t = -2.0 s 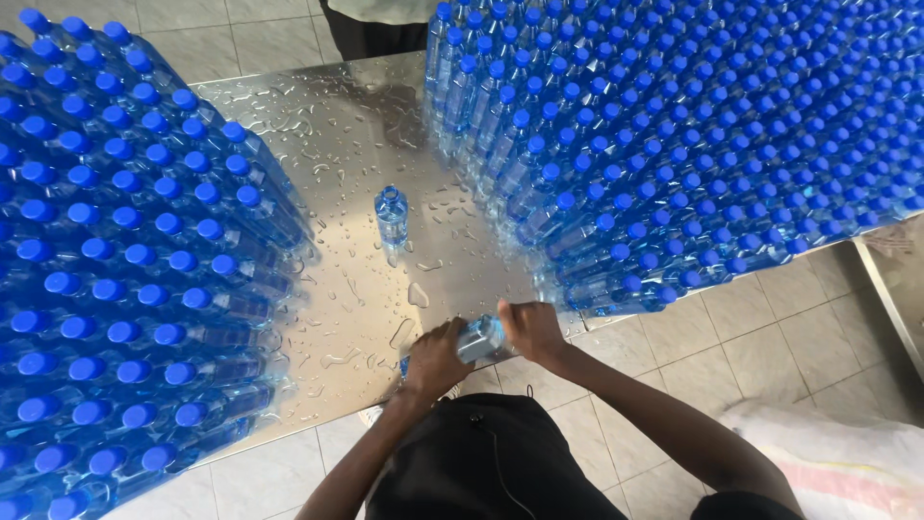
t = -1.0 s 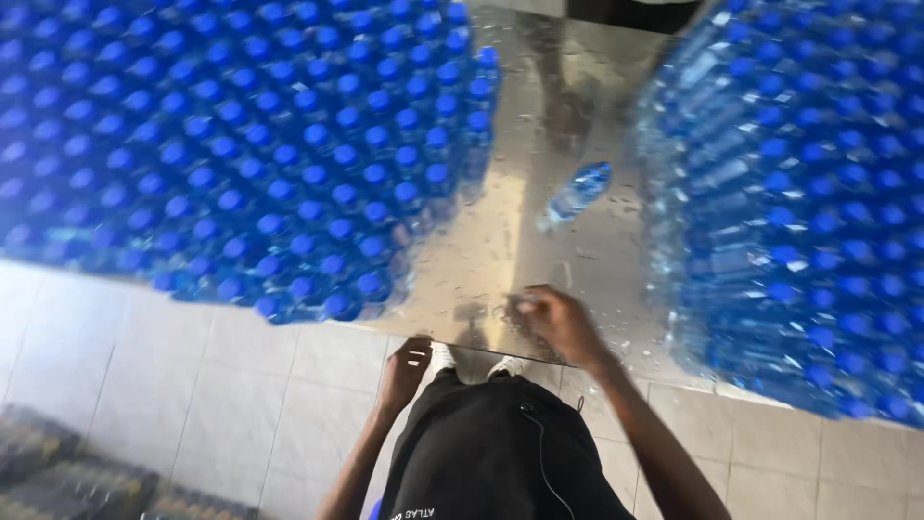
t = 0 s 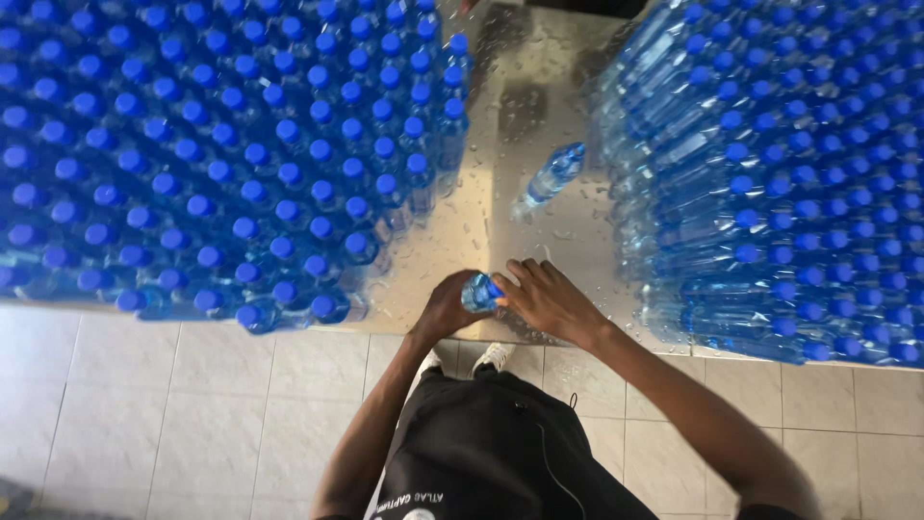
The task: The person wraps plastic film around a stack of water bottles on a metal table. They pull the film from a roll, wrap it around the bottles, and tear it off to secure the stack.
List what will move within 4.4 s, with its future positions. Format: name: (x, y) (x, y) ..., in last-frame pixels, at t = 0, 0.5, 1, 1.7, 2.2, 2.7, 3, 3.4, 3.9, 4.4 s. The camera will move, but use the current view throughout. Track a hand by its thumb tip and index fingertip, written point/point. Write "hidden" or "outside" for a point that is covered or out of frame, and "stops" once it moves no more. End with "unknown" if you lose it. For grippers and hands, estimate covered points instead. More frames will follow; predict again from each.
clear water bottle with blue cap: (479, 293) (514, 291) (541, 335) (546, 357) (596, 334) (702, 304) hidden hidden hidden hidden
clear water bottle with blue cap: (333, 306) (333, 306) (333, 306) (333, 306) (333, 306) (333, 306) (333, 306) (333, 306) (390, 305) (452, 268)
left hand: (495, 315)/(484, 272) (529, 313)/(527, 274) (559, 359)/(554, 316) (574, 377)/(566, 347) (623, 356)/(618, 320) (566, 327)/(562, 276) (459, 341)/(442, 308) (346, 342)/(302, 329) (416, 315)/(377, 285) (462, 284)/(446, 260)
right hand: (499, 303)/(493, 273) (571, 298)/(580, 264) (582, 335)/(586, 315) (610, 325)/(613, 353) (660, 336)/(656, 325) (729, 296)/(748, 286) (710, 296)/(739, 284) (366, 326)/(364, 291) (418, 321)/(424, 288) (540, 295)/(540, 280)

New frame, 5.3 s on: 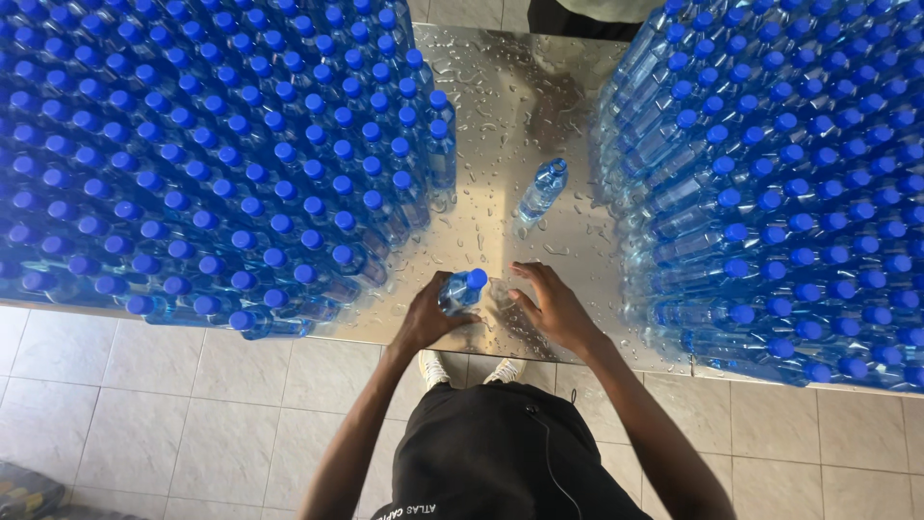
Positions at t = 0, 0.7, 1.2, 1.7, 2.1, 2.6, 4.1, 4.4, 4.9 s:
clear water bottle with blue cap: (459, 292) (456, 302) (424, 296) (462, 310) (491, 312) (519, 317) (554, 379) (598, 356) (663, 397)
left hand: (475, 319)/(455, 278) (470, 333)/(452, 296) (437, 310)/(413, 296) (466, 339)/(455, 302) (501, 336)/(501, 298) (529, 336)/(539, 307) (575, 416)/(597, 374) (605, 368)/(627, 350) (665, 425)/(681, 390)
right hand: (513, 290)/(511, 269) (476, 308)/(465, 277) (521, 338)/(526, 327) (490, 306)/(486, 274) (532, 307)/(544, 322) (581, 310)/(586, 340) (596, 400)/(616, 380) (657, 390)/(659, 397) (693, 405)/(708, 416)

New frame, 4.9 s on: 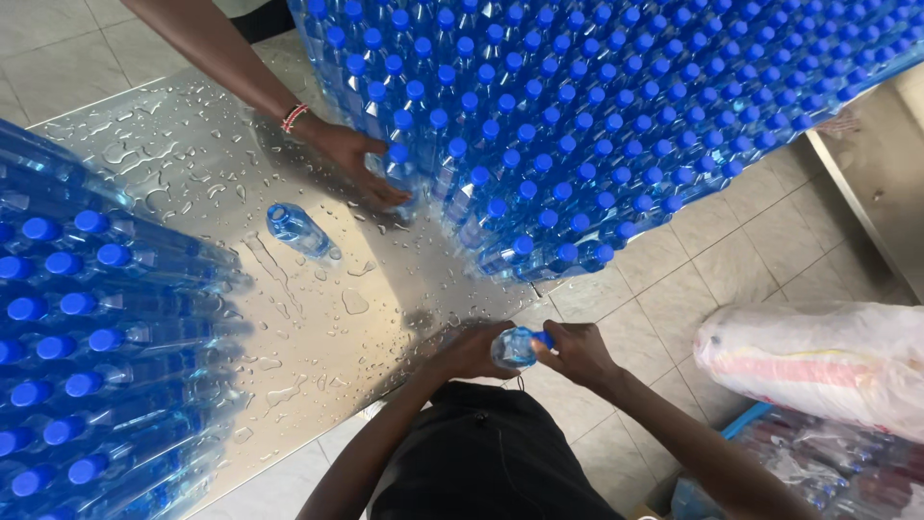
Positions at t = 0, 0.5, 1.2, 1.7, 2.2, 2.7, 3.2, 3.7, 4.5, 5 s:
clear water bottle with blue cap: (513, 347) (514, 299) hidden hidden hidden hidden hidden hidden hidden hidden
clear water bottle with blue cap: hidden hidden hidden (166, 331) (268, 399) (280, 386) (312, 386) (321, 431) (341, 379) (364, 369)
left hand: (520, 377)/(519, 334) (531, 314)/(513, 281) (389, 369)/(376, 356) (233, 484)/(230, 462) (298, 413)/(243, 358) (315, 393)/(298, 355) (345, 389)/(324, 358) (353, 454)/(351, 383) (354, 377)/(356, 359) (394, 377)/(374, 352)
right hand: (530, 345)/(548, 343) (528, 304)/(548, 304) (418, 341)/(416, 320) (168, 360)/(165, 310) (274, 416)/(252, 385) (296, 393)/(328, 364) (332, 354)/(365, 361) (349, 417)/(361, 392) (390, 340)/(414, 358) (413, 328)/(413, 321)

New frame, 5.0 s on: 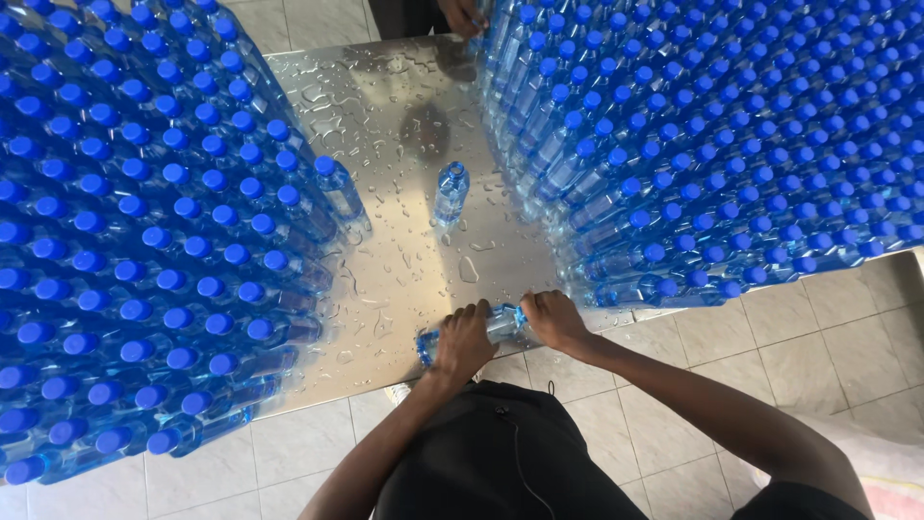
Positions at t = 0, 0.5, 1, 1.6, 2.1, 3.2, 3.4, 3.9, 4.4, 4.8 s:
clear water bottle with blue cap: (474, 331) (538, 238) hidden hidden hidden hidden hidden hidden hidden hidden
clear water bottle with blue cap: hidden hidden hidden (320, 287) (367, 322) (452, 338) (448, 343) (464, 341) (554, 248) hidden
left hand: (500, 346)/(488, 318) (548, 280)/(513, 217) (388, 389)/(373, 364) (356, 392)/(331, 364) (403, 327)/(373, 293) (476, 352)/(460, 317) (465, 356)/(462, 322) (471, 340)/(479, 317) (546, 293)/(523, 236) (400, 388)/(380, 361)
right hand: (526, 308)/(526, 302) (548, 222)/(553, 209) (424, 306)/(415, 279) (313, 310)/(329, 266) (385, 331)/(367, 306) (490, 304)/(503, 315) (487, 307)/(513, 336) (513, 307)/(524, 330) (569, 232)/(578, 216) (449, 284)/(443, 254)

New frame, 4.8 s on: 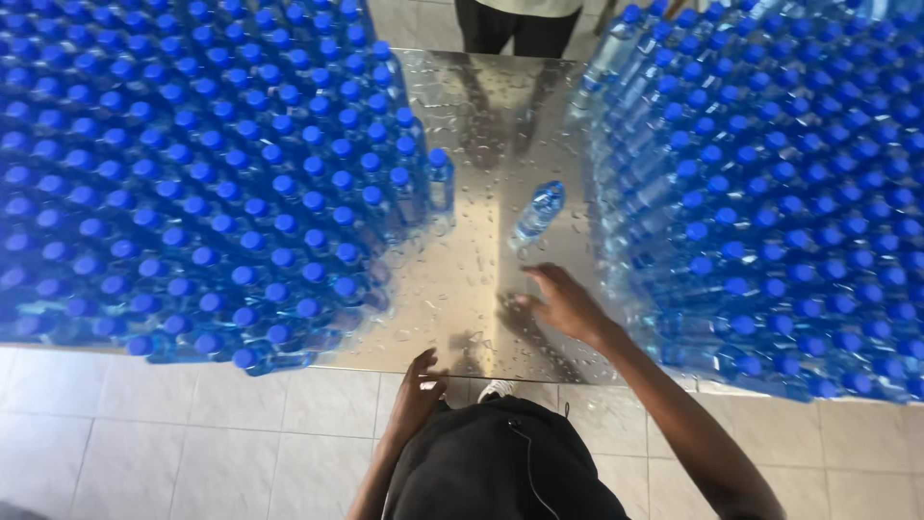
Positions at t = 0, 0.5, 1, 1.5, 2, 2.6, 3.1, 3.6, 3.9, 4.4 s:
clear water bottle with blue cap: (440, 186) (448, 215) (465, 301) (492, 306) (491, 309) (499, 319) (500, 341) (552, 367) (628, 338) hidden
left hand: (448, 379)/(435, 349) (426, 375)/(410, 342) (492, 328)/(466, 272) (493, 327)/(475, 309) (496, 335)/(477, 308) (508, 353)/(503, 302) (523, 364)/(516, 324) (563, 366)/(581, 351) (639, 365)/(633, 318) (492, 362)/(485, 325)
right hand: (523, 295)/(524, 265) (436, 226)/(455, 193) (470, 316)/(468, 285) (523, 295)/(516, 279) (519, 301)/(513, 283) (508, 315)/(533, 297) (553, 321)/(555, 324) (599, 373)/(612, 399) (656, 341)/(659, 324) (576, 323)/(576, 308)

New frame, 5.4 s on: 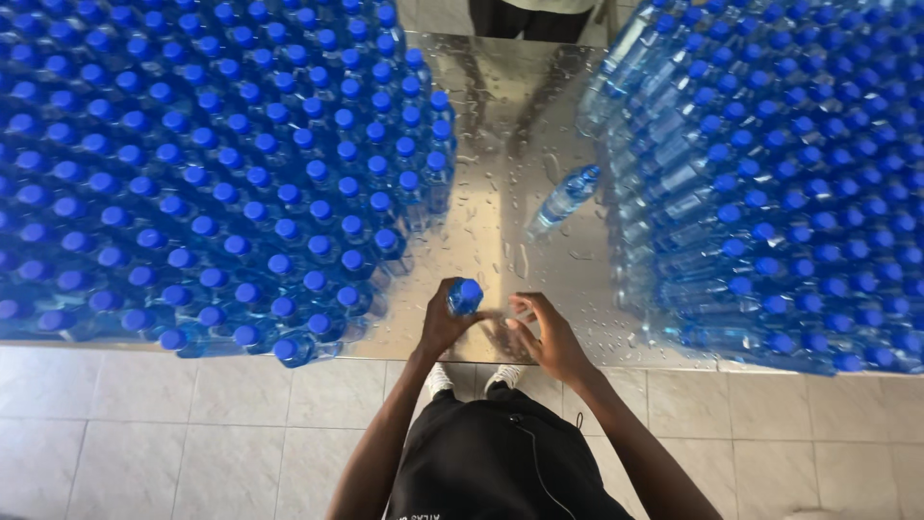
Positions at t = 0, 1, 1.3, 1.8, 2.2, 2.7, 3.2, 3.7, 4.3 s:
clear water bottle with blue cap: (463, 299) (538, 350) (522, 339) (545, 342) (645, 347) hidden hidden hidden hidden
clear water bottle with blue cap: hidden hidden hidden hidden hidden hidden (392, 261) (462, 290) (516, 299)
left hand: (493, 318)/(467, 277) (530, 374)/(538, 333) (526, 363)/(526, 330) (549, 352)/(567, 336) (646, 375)/(657, 328) (506, 360)/(499, 324) (422, 364)/(400, 341) (485, 312)/(464, 276) (512, 324)/(494, 304)
right hand: (509, 324)/(514, 296) (568, 360)/(568, 337) (568, 327)/(569, 329) (593, 352)/(604, 386) (678, 354)/(684, 339) (620, 319)/(636, 291) (381, 283)/(398, 244) (486, 306)/(483, 272) (549, 288)/(545, 275)

